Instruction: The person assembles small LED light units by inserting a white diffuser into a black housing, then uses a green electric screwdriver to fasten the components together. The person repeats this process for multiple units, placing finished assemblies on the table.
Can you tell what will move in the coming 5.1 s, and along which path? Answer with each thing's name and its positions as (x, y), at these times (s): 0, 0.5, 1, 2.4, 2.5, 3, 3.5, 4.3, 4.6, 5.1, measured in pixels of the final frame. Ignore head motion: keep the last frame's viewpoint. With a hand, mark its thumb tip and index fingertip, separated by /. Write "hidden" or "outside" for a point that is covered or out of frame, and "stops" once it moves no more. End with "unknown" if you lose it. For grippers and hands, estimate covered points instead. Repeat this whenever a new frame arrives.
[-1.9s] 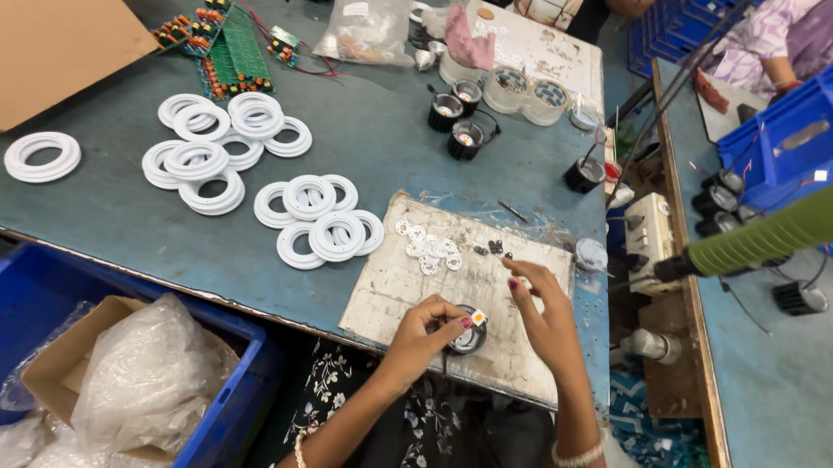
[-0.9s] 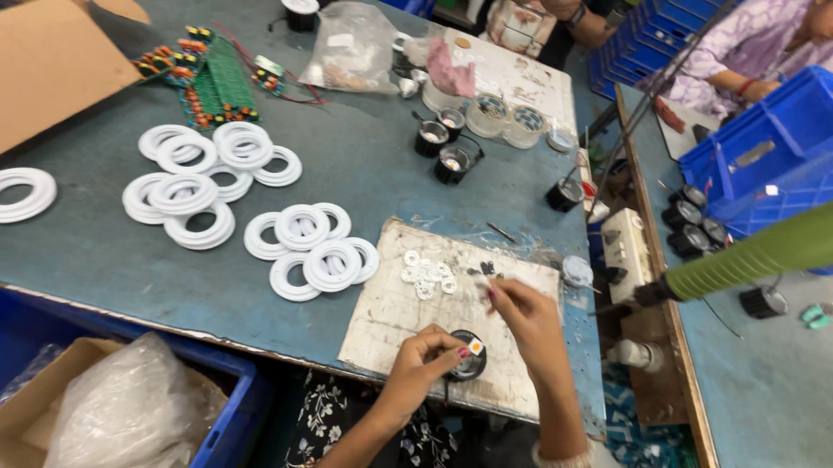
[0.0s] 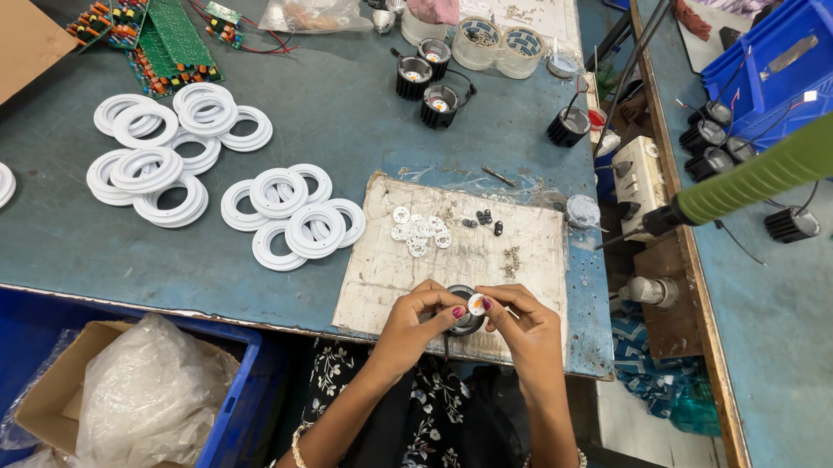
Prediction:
square LED chip with yellow centre: (476, 304) (478, 302) (476, 305) (470, 312) (470, 311) (473, 310) (470, 310) (469, 315) (465, 319) (462, 323)
small white plastic LED holder disc: (476, 304) (478, 302) (476, 305) (470, 311) (470, 310) (473, 310) (470, 310) (469, 313) (465, 317) (462, 321)
left hand: (459, 314)/(464, 312) (459, 314)/(467, 310) (464, 317)/(466, 315) (461, 315)/(456, 309) (460, 314)/(453, 309) (462, 318)/(456, 309) (459, 316)/(457, 308) (458, 315)/(456, 304) (451, 315)/(434, 270) (457, 326)/(445, 277)
right hand: (485, 305)/(477, 291) (484, 301)/(479, 287) (481, 302)/(477, 288) (488, 316)/(477, 305) (487, 315)/(478, 305) (484, 311)/(480, 308) (482, 313)/(477, 310) (482, 326)/(478, 312) (482, 333)/(475, 325) (474, 332)/(471, 317)

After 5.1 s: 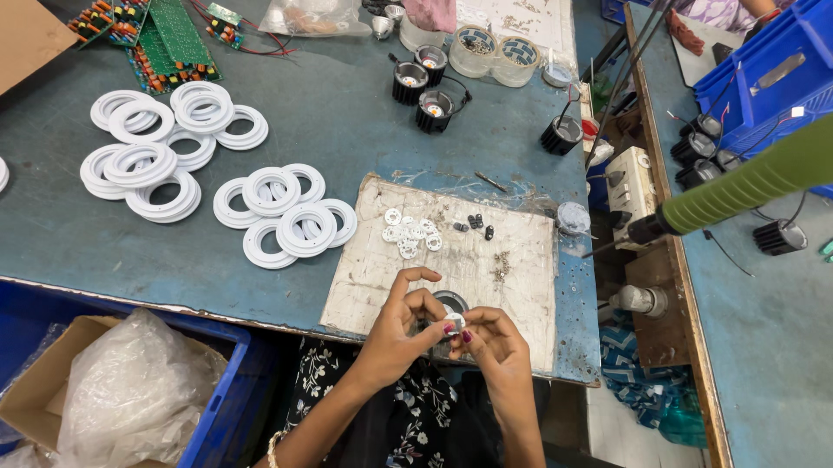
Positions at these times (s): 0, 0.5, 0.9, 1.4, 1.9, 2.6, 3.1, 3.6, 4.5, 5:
thin paste applicator stick: (587, 234) (587, 234) (587, 234) (587, 234) (587, 234) (587, 234) (587, 234) (594, 236) (596, 262) (502, 323)
left hand: (449, 327)/(439, 278) (451, 328)/(452, 311) (447, 321)/(450, 311) (454, 326)/(457, 321) (457, 332)/(460, 323) (456, 327)/(457, 323) (462, 327)/(462, 322) (461, 328)/(463, 324) (454, 318)/(459, 313) (452, 318)/(458, 309)
right hand: (466, 333)/(463, 318) (470, 328)/(463, 317) (447, 348)/(465, 297) (473, 334)/(476, 310) (496, 326)/(493, 318) (611, 229)/(615, 219) (606, 231)/(603, 229) (601, 236)/(598, 237) (613, 278)/(605, 274) (525, 343)/(520, 337)

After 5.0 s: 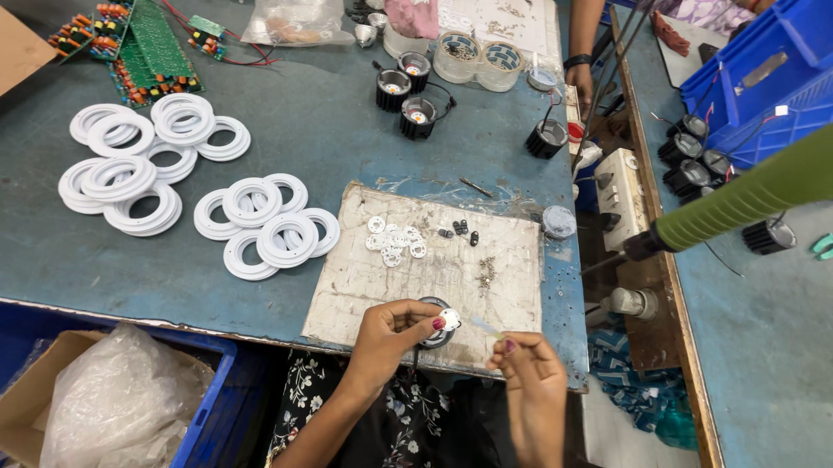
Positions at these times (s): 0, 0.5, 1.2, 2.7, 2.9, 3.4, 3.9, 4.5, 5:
thin paste applicator stick: (485, 328) (466, 333) (456, 331) (473, 325) (472, 328) (469, 340) (592, 273) (569, 240) (569, 240)
right hand: (511, 347)/(506, 341) (474, 353)/(482, 347) (459, 356)/(465, 349) (493, 346)/(496, 338) (488, 351)/(493, 343) (484, 366)/(491, 362) (600, 287)/(601, 283) (595, 285)/(596, 275) (455, 328)/(444, 314)

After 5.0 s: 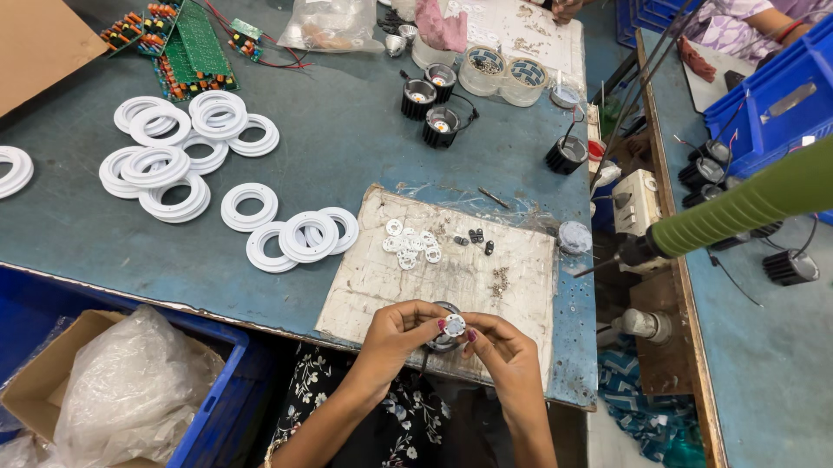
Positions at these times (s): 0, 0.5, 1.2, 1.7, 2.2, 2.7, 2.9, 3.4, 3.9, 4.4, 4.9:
black round light housing: (444, 328) (444, 328) (444, 328) (444, 328) (444, 328) (444, 328) (444, 328) (440, 330) (461, 340) (460, 346) (449, 353)
square LED chip with yellow centre: (454, 325) (454, 322) (449, 315) (452, 315) (448, 318) (445, 317) (447, 318) (455, 321) (479, 329) (467, 344) (456, 348)
small white plastic LED holder disc: (454, 325) (454, 322) (449, 315) (452, 315) (448, 318) (445, 317) (447, 318) (455, 321) (479, 329) (467, 344) (456, 348)
left hand: (442, 321)/(451, 320) (443, 328)/(449, 314) (430, 328)/(435, 313) (436, 324)/(436, 313) (436, 329)/(431, 321) (439, 328)/(431, 318) (440, 330)/(432, 319) (450, 359)/(424, 286) (471, 373)/(440, 305) (471, 380)/(440, 315) (462, 381)/(433, 327)
right hand: (469, 333)/(459, 318) (468, 327)/(460, 314) (469, 316)/(460, 305) (466, 321)/(465, 311) (462, 319)/(460, 314) (459, 323)/(456, 315) (459, 322)/(458, 317) (467, 326)/(464, 323) (492, 340)/(490, 332) (481, 353)/(481, 342) (469, 356)/(469, 349)

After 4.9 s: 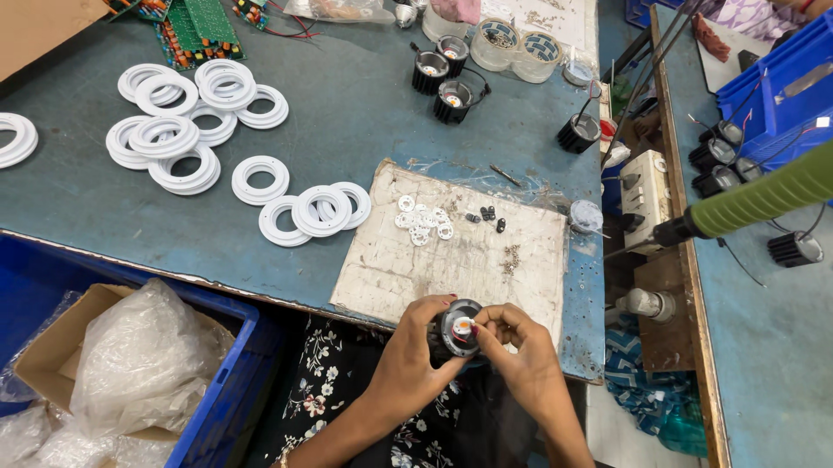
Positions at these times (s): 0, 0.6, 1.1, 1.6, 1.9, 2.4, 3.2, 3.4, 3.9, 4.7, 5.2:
black round light housing: (458, 329) (442, 333) (436, 330) (436, 327) (437, 330) (443, 332) (447, 331) (448, 331) (445, 328) stops
square LED chip with yellow centre: (463, 325) (443, 330) (436, 329) (436, 324) (434, 327) (438, 326) stops
small white plastic LED holder disc: (463, 325) (443, 330) (436, 326) (436, 323) (434, 326) (438, 326) stops
tiny metal screw: hidden hidden hidden hidden hidden hidden hidden hidden (523, 263) (546, 260) (569, 255)
left hand: (470, 357)/(444, 302) (452, 361)/(425, 313) (444, 365)/(431, 341) (429, 356)/(443, 334) (423, 353)/(449, 343) (421, 354)/(447, 347) (417, 354)/(448, 348) (420, 348)/(451, 343) (422, 352)/(449, 345) (422, 354)/(441, 337) (424, 359)/(442, 337)
right hand: (476, 332)/(476, 326) (450, 333)/(456, 332) (449, 331)/(454, 330) (450, 328)/(452, 327) (455, 332)/(452, 328) (454, 364)/(465, 320) (453, 364)/(447, 306) (450, 362)/(447, 308) (528, 269)/(527, 260) (551, 269)/(547, 260) (575, 261)/(572, 255)

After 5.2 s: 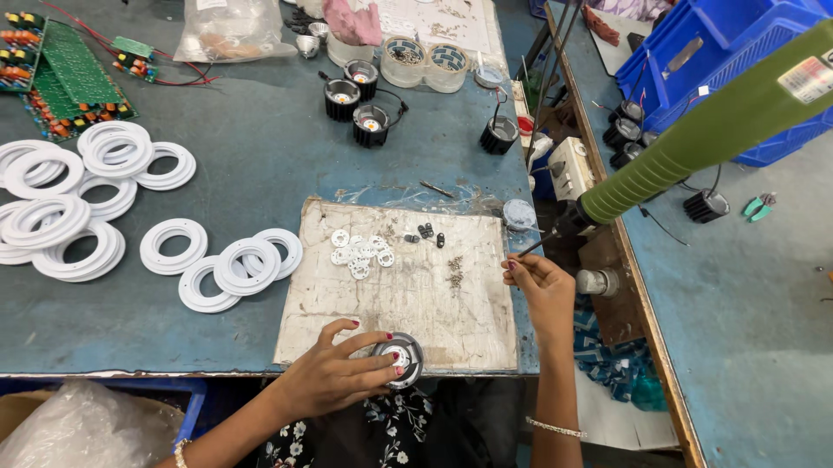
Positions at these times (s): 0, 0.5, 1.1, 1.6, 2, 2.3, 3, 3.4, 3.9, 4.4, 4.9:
green electric screwdriver: (709, 130) (709, 130) (748, 145) (690, 107) (690, 107) (690, 107) (690, 107) (690, 107) (690, 107) (675, 160) (602, 203)
tiny metal screw: (509, 260) (528, 265) (543, 272) (528, 268) (519, 265) (514, 266) (518, 266) (515, 267) (516, 242) (532, 269) (528, 277)
right hand: (515, 265)/(512, 259) (532, 270)/(533, 265) (549, 282)/(551, 267) (680, 190)/(651, 178) (523, 269)/(521, 260) (518, 269)/(519, 264) (519, 269)/(522, 265) (524, 269)/(516, 259) (518, 244)/(514, 240) (535, 273)/(537, 270) (532, 281)/(543, 279)

